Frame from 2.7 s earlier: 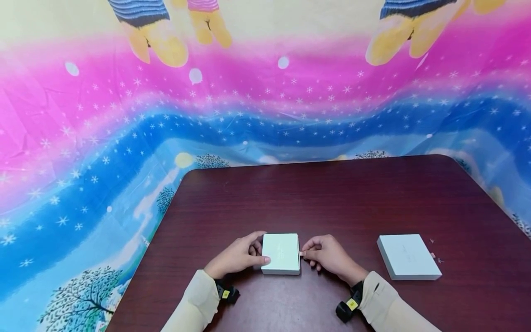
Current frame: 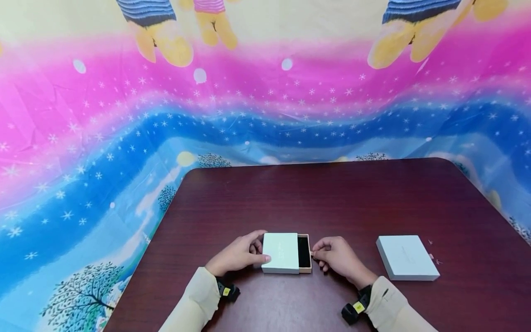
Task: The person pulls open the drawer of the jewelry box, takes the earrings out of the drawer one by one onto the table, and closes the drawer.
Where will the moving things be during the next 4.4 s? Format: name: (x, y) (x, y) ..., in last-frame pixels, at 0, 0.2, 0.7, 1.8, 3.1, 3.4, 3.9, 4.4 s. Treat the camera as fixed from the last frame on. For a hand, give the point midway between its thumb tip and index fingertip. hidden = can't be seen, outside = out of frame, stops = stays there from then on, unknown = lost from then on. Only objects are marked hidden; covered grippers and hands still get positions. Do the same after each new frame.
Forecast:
right hand: (315, 255) (317, 255) (319, 255) (324, 254) (326, 254) (326, 253) (328, 250) (329, 245)

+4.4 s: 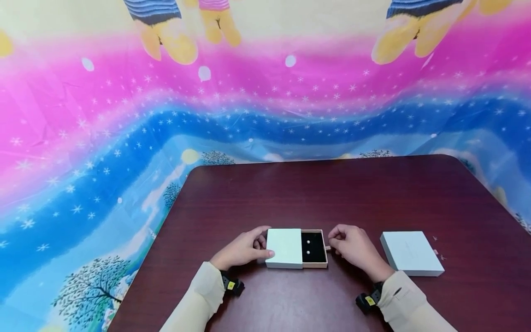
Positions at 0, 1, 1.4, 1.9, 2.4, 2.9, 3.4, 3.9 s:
right hand: (333, 241) (317, 235) (313, 236) (311, 239) (310, 240) (308, 242) stops

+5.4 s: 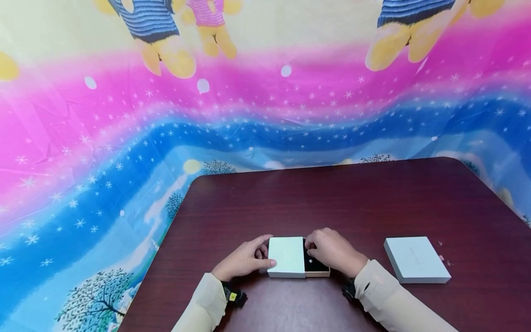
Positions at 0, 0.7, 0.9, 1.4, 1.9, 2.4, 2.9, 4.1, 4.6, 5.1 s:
pearl stud earring: hidden hidden hidden hidden hidden hidden (311, 245) (316, 243) (318, 243) (322, 241)
right hand: (311, 253) (311, 252) (311, 251) (311, 252) (310, 249) (311, 249) (313, 248) (318, 246) (320, 245) (323, 243)

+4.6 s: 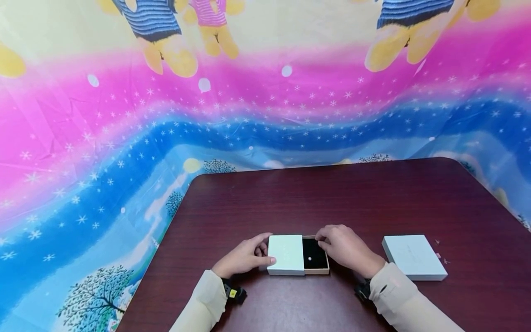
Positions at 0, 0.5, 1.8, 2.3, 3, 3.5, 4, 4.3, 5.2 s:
pearl stud earring: (318, 241) (321, 239) (328, 240) (331, 241) (332, 241) (333, 241) stops
right hand: (320, 243) (323, 241) (331, 242) (334, 242) (335, 242) (336, 242) (337, 244) stops

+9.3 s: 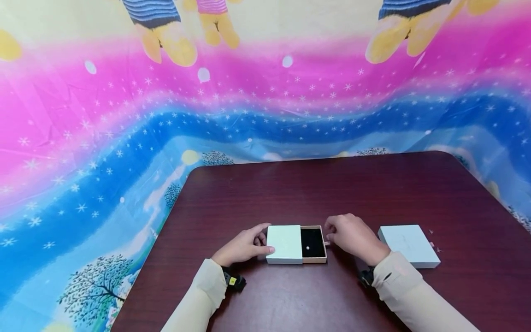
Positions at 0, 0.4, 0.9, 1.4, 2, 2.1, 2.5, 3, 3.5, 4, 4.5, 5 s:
right hand: (329, 234) (325, 236) (321, 235) (318, 236) (316, 239) (315, 239) (314, 239) (311, 240) (309, 242) (308, 245) stops

